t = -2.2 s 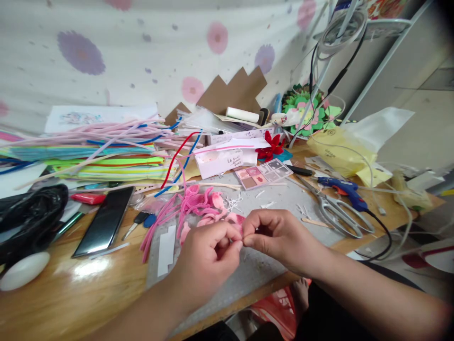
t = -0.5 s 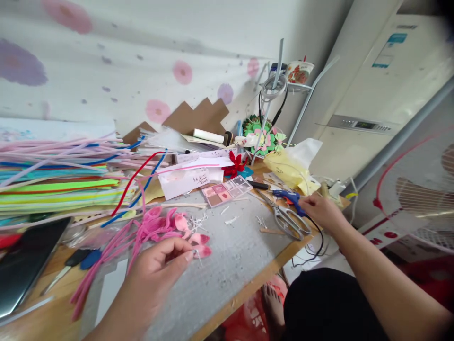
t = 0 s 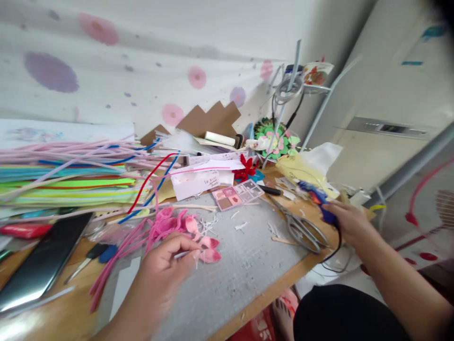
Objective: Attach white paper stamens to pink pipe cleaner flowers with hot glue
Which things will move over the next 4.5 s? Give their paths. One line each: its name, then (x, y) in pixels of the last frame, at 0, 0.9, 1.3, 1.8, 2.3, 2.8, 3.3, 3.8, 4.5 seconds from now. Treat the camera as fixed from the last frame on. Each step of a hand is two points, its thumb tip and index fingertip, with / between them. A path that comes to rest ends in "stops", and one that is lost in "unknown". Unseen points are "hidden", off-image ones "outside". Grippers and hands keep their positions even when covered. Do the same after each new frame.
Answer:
blue hot glue gun: (317, 196) (255, 253) (259, 253) (264, 248) (309, 204) (308, 207) (307, 211) stops
left hand: (200, 249)/(199, 255) (192, 249)/(194, 258) (195, 251)/(198, 259) (195, 249)/(197, 256) (197, 246)/(194, 259) (200, 251)/(199, 260) (201, 253)/(202, 262) (203, 257)/(203, 265) (200, 259)/(203, 266)
right hand: (323, 201)/(320, 205) (247, 274)/(246, 268) (249, 273)/(244, 261) (256, 269)/(250, 257) (308, 196)/(305, 196) (287, 205)/(287, 204) (204, 258)/(205, 258) (206, 256)/(205, 259) (203, 261)/(203, 258)

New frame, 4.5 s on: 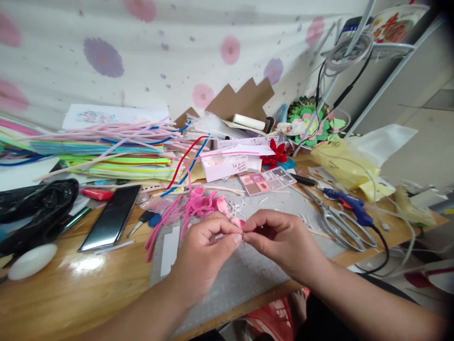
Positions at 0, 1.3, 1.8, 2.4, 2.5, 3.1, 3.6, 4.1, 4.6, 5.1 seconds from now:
small white paper stamen piece: (243, 235) (243, 235) (241, 234) (248, 238) (248, 238) (248, 237) (250, 238) (257, 247) (256, 252) (258, 256)
left hand: (240, 235)/(242, 242) (240, 228)/(242, 241) (240, 226)/(241, 238) (246, 232)/(248, 241) (248, 234)/(247, 247) (249, 239)/(247, 243) (251, 237)/(247, 247) (254, 247)/(255, 251) (249, 250)/(257, 257) (252, 257)/(262, 265)
right hand: (243, 237)/(243, 235) (262, 229)/(253, 236) (268, 238)/(269, 246) (269, 244)/(255, 240) (258, 242)/(250, 240) (250, 233)/(243, 234) (254, 239)/(248, 238) (264, 246)/(266, 254) (264, 250)/(266, 260) (262, 254)/(257, 261)

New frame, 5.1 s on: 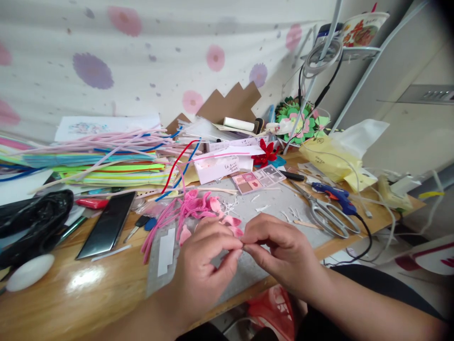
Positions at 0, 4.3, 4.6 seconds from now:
small white paper stamen piece: (243, 246) (228, 202) (233, 206)
left hand: (238, 248)/(246, 254) (233, 198)/(228, 201) (235, 204)/(232, 212)

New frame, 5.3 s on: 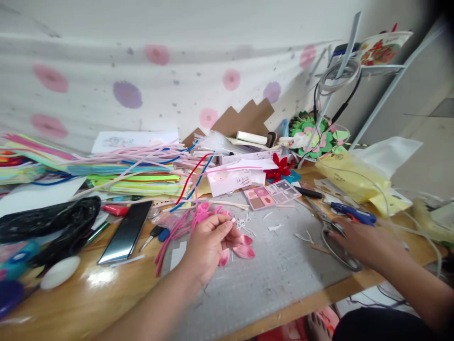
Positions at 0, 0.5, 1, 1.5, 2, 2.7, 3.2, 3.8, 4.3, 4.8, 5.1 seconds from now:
small white paper stamen piece: (233, 222) (245, 234) (246, 236) (253, 244) (255, 248) (255, 256) (259, 262) (258, 258) (258, 256) (254, 243) (263, 259)
left hand: (236, 221)/(233, 225) (247, 234)/(247, 239) (248, 235)/(248, 245) (254, 243)/(254, 250) (257, 249)/(254, 258) (253, 260)/(254, 266) (257, 264)/(258, 271) (259, 262)/(256, 262) (265, 258)/(255, 262) (258, 246)/(254, 257) (267, 257)/(261, 271)
right hand: (334, 227)/(333, 227) (243, 243)/(245, 237) (247, 232)/(248, 240) (255, 248)/(258, 251) (258, 248)/(259, 253) (265, 254)/(261, 265) (274, 262)/(267, 271) (259, 256)/(264, 265) (257, 255)/(263, 266) (304, 334)/outside (272, 263)/(265, 260)

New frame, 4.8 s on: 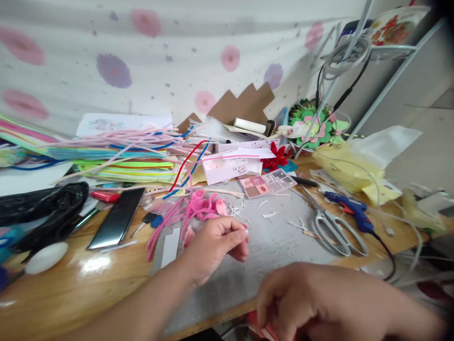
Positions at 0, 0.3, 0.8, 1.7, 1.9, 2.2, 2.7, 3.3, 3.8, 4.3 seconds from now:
blue hot glue gun: (352, 207) (352, 207) (352, 207) (352, 207) (352, 207) (352, 207) (363, 199) (304, 227) (306, 239) (307, 241)
small white paper stamen piece: (246, 228) (255, 244) (252, 245) (253, 243) (254, 243) (248, 230) (245, 225) (239, 222) stops
left hand: (250, 232)/(247, 242) (259, 242)/(253, 255) (258, 239)/(249, 249) (259, 243)/(253, 252) (257, 242)/(253, 249) (246, 230)/(247, 239) (243, 225)/(244, 235) (235, 223)/(236, 230) (235, 224)/(235, 232) (237, 225)/(237, 234)
right hand: (292, 312)/outside (264, 248)/(257, 245) (255, 245)/(255, 248) (255, 240)/(259, 245) (255, 239)/(261, 248) (328, 206)/(326, 208) (359, 209)/(365, 211) (298, 257)/(293, 251) (296, 267)/(288, 252) (298, 267)/(290, 254)

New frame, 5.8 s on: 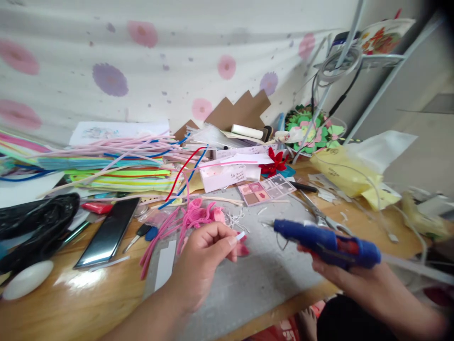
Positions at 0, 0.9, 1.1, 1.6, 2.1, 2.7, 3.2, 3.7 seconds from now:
blue hot glue gun: (329, 244) (357, 219) (360, 216) stops
small white paper stamen piece: (240, 236) (238, 235) (239, 233) (239, 233) (240, 233) (240, 233) (236, 228) (235, 227)
thin white paper strip: (272, 223) (272, 223) (272, 223) (272, 223) (277, 225) (263, 212) (246, 222) (242, 225)

